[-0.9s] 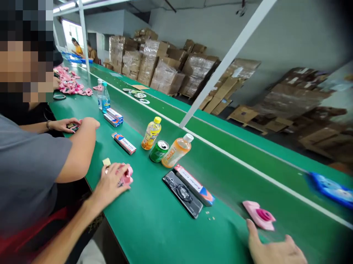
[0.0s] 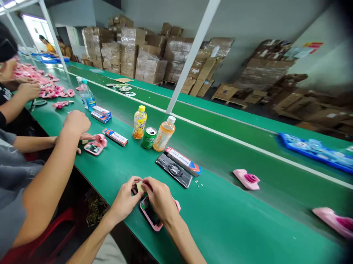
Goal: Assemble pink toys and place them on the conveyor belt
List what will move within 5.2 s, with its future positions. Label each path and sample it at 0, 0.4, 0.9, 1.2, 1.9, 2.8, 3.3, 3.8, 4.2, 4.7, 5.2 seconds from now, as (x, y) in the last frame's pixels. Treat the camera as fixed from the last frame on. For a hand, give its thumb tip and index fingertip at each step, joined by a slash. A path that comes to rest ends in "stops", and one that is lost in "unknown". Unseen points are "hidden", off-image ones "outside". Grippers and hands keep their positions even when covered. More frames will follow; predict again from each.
pink toy camera: (156, 213) (156, 213) (156, 213) (156, 213) (156, 213) (153, 211) (153, 213) (154, 210) (155, 213) (149, 211) (146, 202)
small battery with adhesive pad: (139, 188) (140, 188) (135, 186) (134, 181) (146, 209) (154, 225) (154, 222) (153, 224) (154, 223) (146, 215) hidden
left hand: (144, 190)/(144, 183) (142, 190)/(145, 184) (140, 186)/(142, 178) (135, 177)/(139, 175) (147, 213)/(151, 209) (142, 216)/(152, 212) (143, 216)/(150, 216) (144, 230)/(149, 222) (145, 231)/(148, 222) (138, 224)/(140, 201) (133, 187)/(145, 178)
right hand: (144, 182)/(140, 185) (144, 182)/(142, 187) (143, 189)/(137, 192) (148, 209)/(142, 213) unknown

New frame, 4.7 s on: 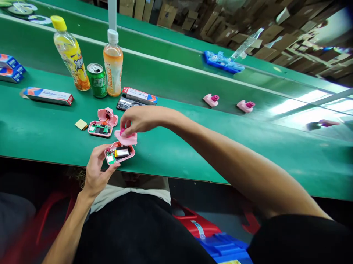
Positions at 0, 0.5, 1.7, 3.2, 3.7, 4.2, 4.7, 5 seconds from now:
pink toy camera: (121, 147) (112, 137) (114, 116) (206, 86) (205, 90) stops
pink toy camera: (103, 123) (103, 123) (103, 123) hidden (123, 129) (124, 134) (119, 138) (119, 138)
small battery with adhesive pad: (82, 125) (82, 125) (82, 125) (82, 125) (113, 146) (112, 143) (112, 144) (106, 141)
left hand: (117, 162)/(111, 146) (92, 134)/(106, 121) (104, 116)/(108, 111) unknown
right hand: (120, 136)/(126, 134) (109, 129)/(101, 130) (123, 124)/(128, 122) (200, 90)/(208, 86) (141, 142)/(135, 138) (119, 141)/(113, 136) (114, 136)/(113, 141) (109, 141)/(109, 144)

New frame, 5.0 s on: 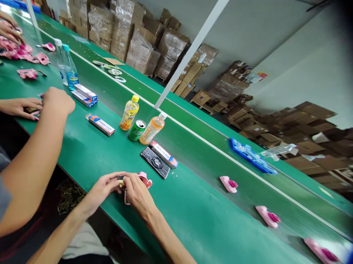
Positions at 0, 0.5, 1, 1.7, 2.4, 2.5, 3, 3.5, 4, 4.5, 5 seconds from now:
pink toy camera: (138, 186) (138, 186) (138, 186) (137, 188) (135, 185) (135, 185) (134, 187) (134, 192) (132, 177) (135, 162) (138, 156)
small battery with adhesive pad: (121, 180) (121, 181) (129, 187) (129, 195) (128, 194) (127, 194) (131, 195) (132, 199) (129, 182) hidden hidden
yellow backing paper: (121, 183) (170, 252) hidden hidden hidden hidden hidden hidden hidden hidden hidden
left hand: (125, 180)/(128, 175) (124, 176)/(124, 173) (132, 193)/(134, 185) (129, 198)/(133, 182) (124, 188)/(129, 186) (123, 189)/(128, 187) (122, 200)/(129, 193) (124, 202)/(130, 194) (120, 165)/(127, 161) (127, 151)/(134, 150) (127, 146)/(135, 148)
right hand: (124, 183)/(121, 185) (178, 255)/(173, 252) outside (133, 198)/(130, 191) (135, 202)/(128, 196) (135, 201)/(128, 196) (140, 203)/(133, 199) unknown

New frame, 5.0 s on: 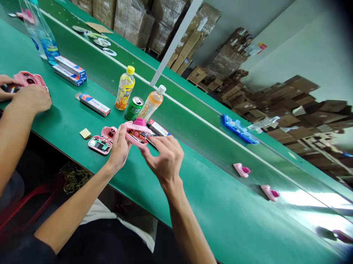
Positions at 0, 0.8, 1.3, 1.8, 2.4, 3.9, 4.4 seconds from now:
pink toy camera: (138, 131) (145, 129) (153, 132) (152, 131) (153, 137) (215, 139) (215, 139)
pink toy camera: (103, 141) (103, 141) (103, 141) (103, 141) (103, 141) (139, 165) (153, 177)
small battery with adhesive pad: (85, 133) (85, 133) (85, 133) (85, 133) (85, 133) (85, 133) (129, 157)
left hand: (125, 122)/(134, 124) (136, 119)/(137, 117) (145, 122)/(144, 122) (143, 123)/(142, 123) (144, 128)/(147, 123) (137, 169)/(128, 153) (133, 159)/(132, 156)
right hand: (140, 139)/(145, 142) (143, 136)/(144, 129) (148, 136)/(147, 128) unknown

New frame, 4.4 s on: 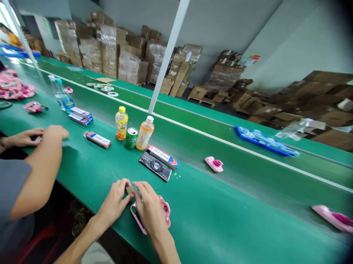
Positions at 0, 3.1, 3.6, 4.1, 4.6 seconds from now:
pink toy camera: (150, 215) (141, 209) stops
small battery with adhesive pad: (130, 190) (136, 208) (145, 212) (141, 219) (135, 215)
left hand: (131, 192)/(130, 189) (133, 211)/(128, 192) (133, 220)/(137, 198) (128, 209)/(134, 210) (128, 210)/(134, 210)
right hand: (139, 193)/(133, 187) (136, 217)/(133, 214) (147, 220)/(140, 213) (145, 232)/(137, 224) (139, 228)/(132, 220)

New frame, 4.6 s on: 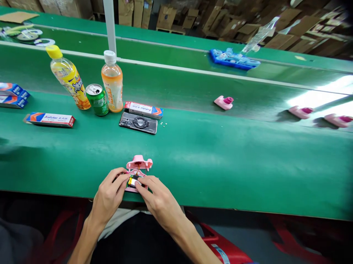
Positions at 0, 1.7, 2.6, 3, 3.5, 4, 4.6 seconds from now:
pink toy camera: (137, 173) (115, 167) (78, 168) (114, 156) (178, 113) (197, 97) (197, 97)
pink toy camera: hidden (57, 161) (57, 161) (57, 161) (57, 161) (100, 155) (139, 165)
small battery with adhesive pad: (133, 182) (120, 160) hidden hidden hidden hidden hidden
small battery with adhesive pad: hidden (30, 166) (30, 166) (30, 166) (30, 166) (70, 170) (112, 173)
left hand: (125, 179)/(131, 176) outside/(9, 142) unknown
right hand: (141, 189)/(133, 185) (121, 155)/(109, 150) (113, 147)/(112, 142) (138, 142)/(138, 135) (177, 116)/(181, 113) (180, 109)/(190, 105) (125, 176)/(117, 164)

